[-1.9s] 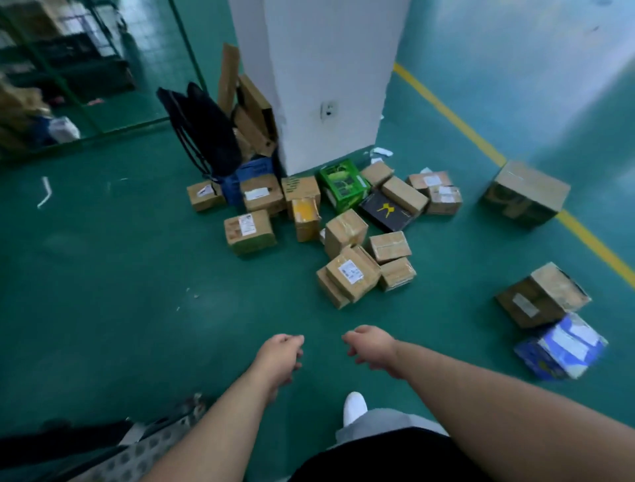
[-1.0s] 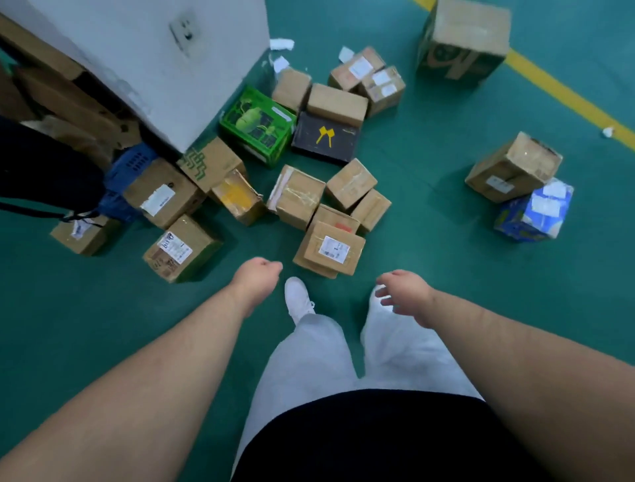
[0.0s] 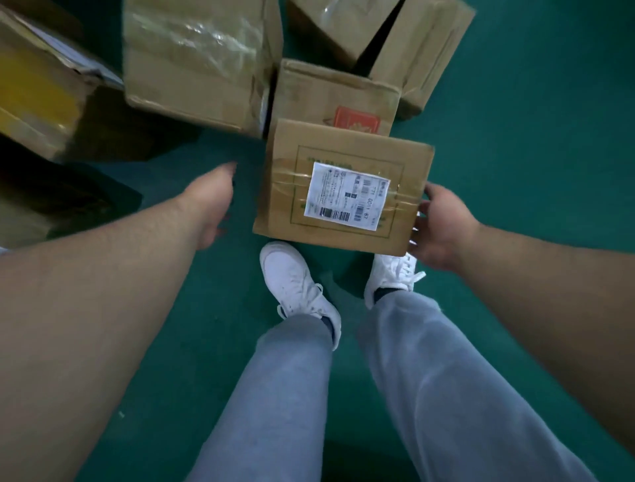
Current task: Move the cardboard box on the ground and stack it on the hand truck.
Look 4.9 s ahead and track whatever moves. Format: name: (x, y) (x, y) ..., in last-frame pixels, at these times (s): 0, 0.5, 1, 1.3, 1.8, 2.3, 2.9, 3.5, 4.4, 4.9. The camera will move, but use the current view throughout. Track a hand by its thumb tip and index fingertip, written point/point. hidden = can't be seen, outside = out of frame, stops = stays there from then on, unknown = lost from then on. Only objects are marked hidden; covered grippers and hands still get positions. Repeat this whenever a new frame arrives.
flat cardboard box with white shipping label: (347, 191) (373, 292) hidden hidden hidden hidden hidden hidden hidden outside
cardboard box with red VIP logo: (332, 111) (333, 170) outside hidden outside outside outside outside outside outside
left hand: (237, 162)/(237, 181) (271, 283)/(320, 292) unknown
right hand: (417, 186)/(391, 199) (431, 231)/(393, 255) unknown

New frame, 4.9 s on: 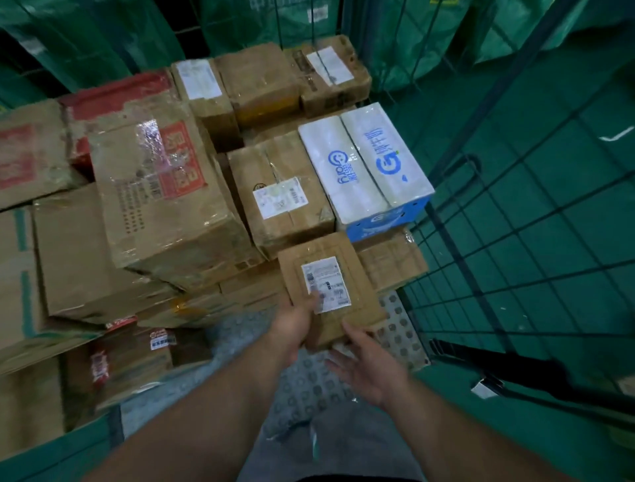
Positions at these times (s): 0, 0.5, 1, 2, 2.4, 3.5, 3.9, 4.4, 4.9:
flat cardboard box with white shipping label: (329, 288) (325, 266) (304, 280) (299, 288) (301, 286) (346, 396) hidden hidden hidden
cardboard box with red VIP logo: (167, 199) (167, 199) (159, 195) (156, 180) (156, 180) hidden hidden hidden hidden
left hand: (316, 286)/(315, 289) (295, 277)/(292, 271) (169, 243)/(195, 260) (299, 316)/(306, 323) (306, 312)/(313, 327) outside outside outside outside
right hand: (339, 323)/(340, 321) (337, 312)/(330, 321) (336, 262)/(332, 269) (339, 290)/(352, 300) (350, 298)/(367, 295) outside outside outside outside

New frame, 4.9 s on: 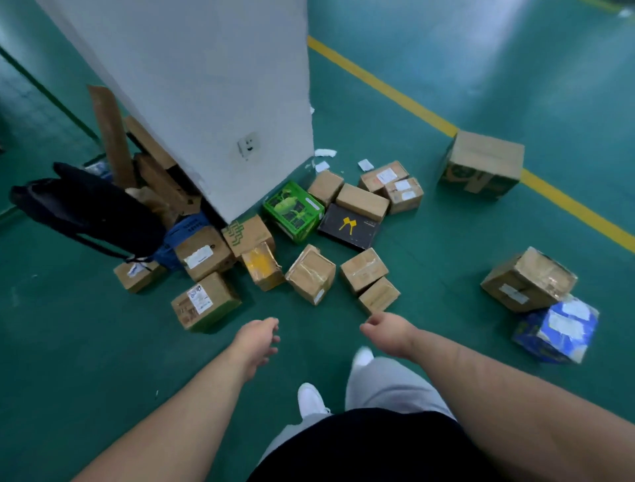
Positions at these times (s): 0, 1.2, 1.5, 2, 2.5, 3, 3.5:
plain cardboard box with clear tape: (313, 276) (318, 274) (319, 275) (320, 277) (321, 279) (332, 258) (265, 287)
slim cardboard box with white and red tape: hidden (304, 252) (308, 257) (303, 254) (306, 250) (292, 251) (211, 364)
left hand: (274, 321)/(280, 331) (300, 264)/(293, 260) (305, 274)/(294, 257) (302, 274)/(303, 253) (305, 272)/(303, 248) (290, 252)/(289, 256) (213, 371)/(229, 370)
right hand: (364, 325)/(368, 329) (303, 257)/(332, 256) unknown

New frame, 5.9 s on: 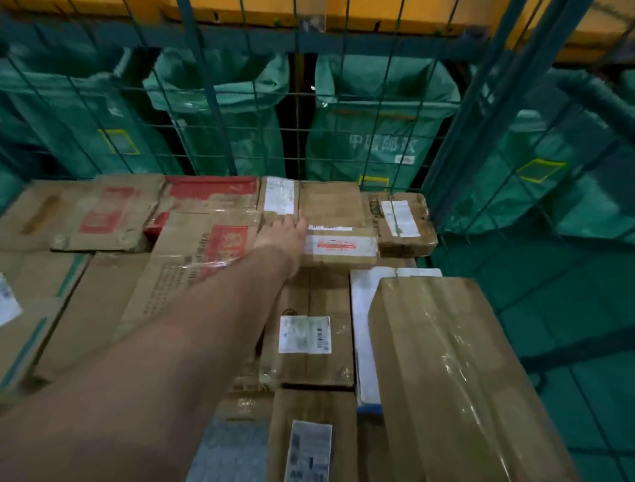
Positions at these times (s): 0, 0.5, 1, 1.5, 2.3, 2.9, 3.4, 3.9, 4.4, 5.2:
plain cardboard box with clear tape: hidden hidden (440, 326) (422, 229) (403, 211) stops

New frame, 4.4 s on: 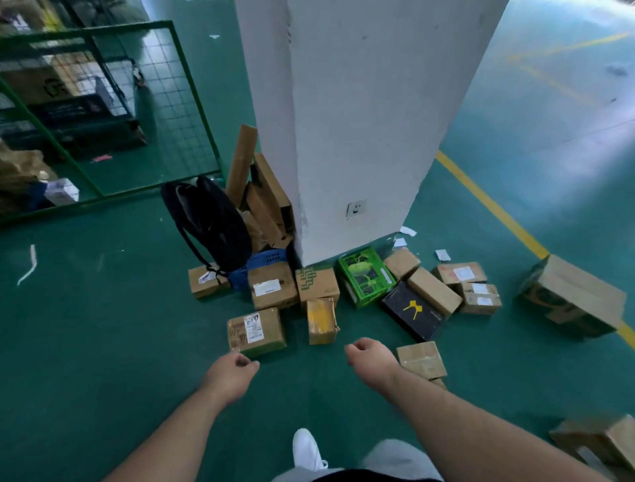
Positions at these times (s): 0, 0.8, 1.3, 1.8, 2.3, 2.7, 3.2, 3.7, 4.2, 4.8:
cardboard box with green tape and label: (256, 332) (256, 332) (256, 332) (253, 331) (238, 344) (210, 387) outside outside hidden hidden
cardboard box with yellow tape: (321, 320) (321, 320) (321, 320) (323, 315) (295, 309) (266, 303) outside outside hidden hidden
left hand: (257, 360)/(251, 367) (246, 338)/(235, 328) (256, 341)/(254, 307) (258, 347)/(255, 321) (256, 326)/(222, 338) (204, 352)/(171, 419) outside unknown
right hand: (350, 348)/(351, 361) (288, 297)/(309, 299) (301, 322)/(326, 308) (306, 324)/(326, 314) (281, 314)/(302, 307) (260, 315)/(280, 295) outside outside outside unknown

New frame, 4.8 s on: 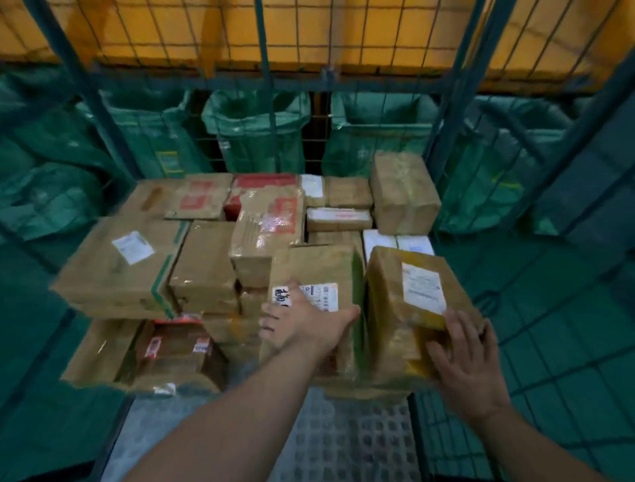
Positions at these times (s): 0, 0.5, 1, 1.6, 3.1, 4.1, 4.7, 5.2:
cardboard box with green tape and label: (315, 308) (339, 248) (336, 237) (337, 236) (337, 232) hidden hidden hidden
cardboard box with yellow tape: (419, 313) (429, 263) (415, 236) (415, 234) (408, 230) hidden hidden hidden
left hand: (361, 305)/(289, 277) (378, 248)/(321, 232) (370, 229)/(318, 222) (355, 274)/(329, 237) (344, 265)/(331, 232) outside outside outside
right hand: (440, 391)/(438, 348) (448, 311)/(443, 289) (410, 265)/(406, 240) (409, 259)/(411, 234) (381, 249)/(398, 259) outside outside outside

